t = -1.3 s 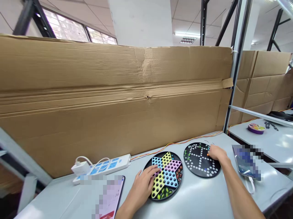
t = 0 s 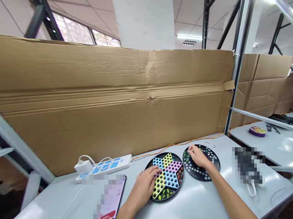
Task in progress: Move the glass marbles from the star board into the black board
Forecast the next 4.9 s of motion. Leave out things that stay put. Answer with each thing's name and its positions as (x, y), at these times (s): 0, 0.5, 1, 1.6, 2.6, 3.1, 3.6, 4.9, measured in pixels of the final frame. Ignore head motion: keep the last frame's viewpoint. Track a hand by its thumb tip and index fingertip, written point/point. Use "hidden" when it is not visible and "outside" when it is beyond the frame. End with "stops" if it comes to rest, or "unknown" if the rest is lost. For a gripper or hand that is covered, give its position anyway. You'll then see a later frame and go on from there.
right hand: (188, 150)/(189, 152) (177, 157)/(174, 155) (177, 157)/(173, 157) (189, 152)/(190, 155) (190, 149)/(185, 148) (209, 146)/(204, 141) (209, 148)/(207, 147) (184, 154)/(181, 154)

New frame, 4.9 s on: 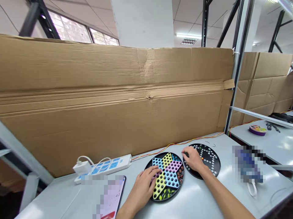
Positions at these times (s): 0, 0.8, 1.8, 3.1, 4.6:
left hand: (155, 176)/(161, 172) (155, 176)/(161, 172) (155, 177)/(161, 172) (155, 177)/(161, 172) (151, 191)/(163, 172)
right hand: (184, 154)/(182, 154) (209, 148)/(205, 146) unknown

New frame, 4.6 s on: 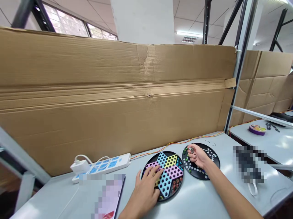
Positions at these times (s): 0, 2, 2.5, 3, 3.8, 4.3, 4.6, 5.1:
left hand: (151, 190)/(163, 172) (88, 196)/(77, 195) (63, 195)/(67, 184) (101, 189)/(104, 189) (147, 172)/(152, 172) (149, 172)/(151, 176) (149, 172)/(149, 178) (149, 172)/(148, 178)
right hand: (189, 145)/(190, 148) (181, 160)/(182, 164) (181, 163)/(182, 167) (179, 160)/(180, 163) (179, 154)/(179, 159) (175, 156)/(174, 159) (189, 146)/(188, 146) (213, 156)/(209, 154)

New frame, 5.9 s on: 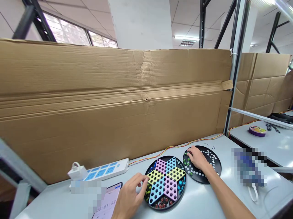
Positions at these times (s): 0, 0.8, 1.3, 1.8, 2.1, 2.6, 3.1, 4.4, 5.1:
left hand: (147, 178)/(147, 185) (148, 178)/(147, 185) (149, 179)/(149, 186) (153, 184)/(153, 186) (154, 196)/(156, 180) (150, 185)/(150, 177) (144, 183)/(150, 173) (149, 184)/(151, 176) (149, 184)/(151, 176)
right hand: (189, 153)/(186, 154) (188, 155)/(188, 152) (184, 158)/(185, 158) (184, 158)/(185, 158) (184, 157)/(186, 157) (186, 156)/(188, 157) (187, 156)/(189, 157) (178, 144)/(181, 154) (178, 152)/(180, 155)

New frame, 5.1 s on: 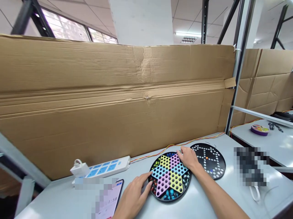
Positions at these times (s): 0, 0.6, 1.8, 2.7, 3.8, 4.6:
right hand: (179, 150)/(181, 154) (179, 150)/(181, 155) (195, 168)/(197, 165) (199, 143)/(197, 146) (184, 150)/(183, 154) (184, 156)/(182, 157)

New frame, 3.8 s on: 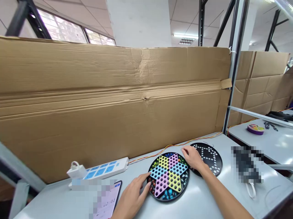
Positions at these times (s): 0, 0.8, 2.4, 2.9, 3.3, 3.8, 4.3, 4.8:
round black board lid with printed face: (205, 159) (205, 159) (167, 173) (169, 176) (169, 175) (168, 176) (168, 176) (164, 178)
left hand: (149, 182)/(151, 174) (149, 182)/(151, 174) (148, 180)/(151, 171) (151, 180)/(150, 173) (149, 179)/(151, 169) (154, 184)/(152, 169) (154, 184)/(152, 168) (150, 180)/(149, 169)
right hand: (183, 150)/(181, 154) (182, 156)/(180, 158) (183, 145)/(183, 151) (183, 153)/(181, 150) (178, 154)/(176, 154) (168, 175)/(170, 158) (169, 174)/(170, 159) (167, 176)/(168, 162)

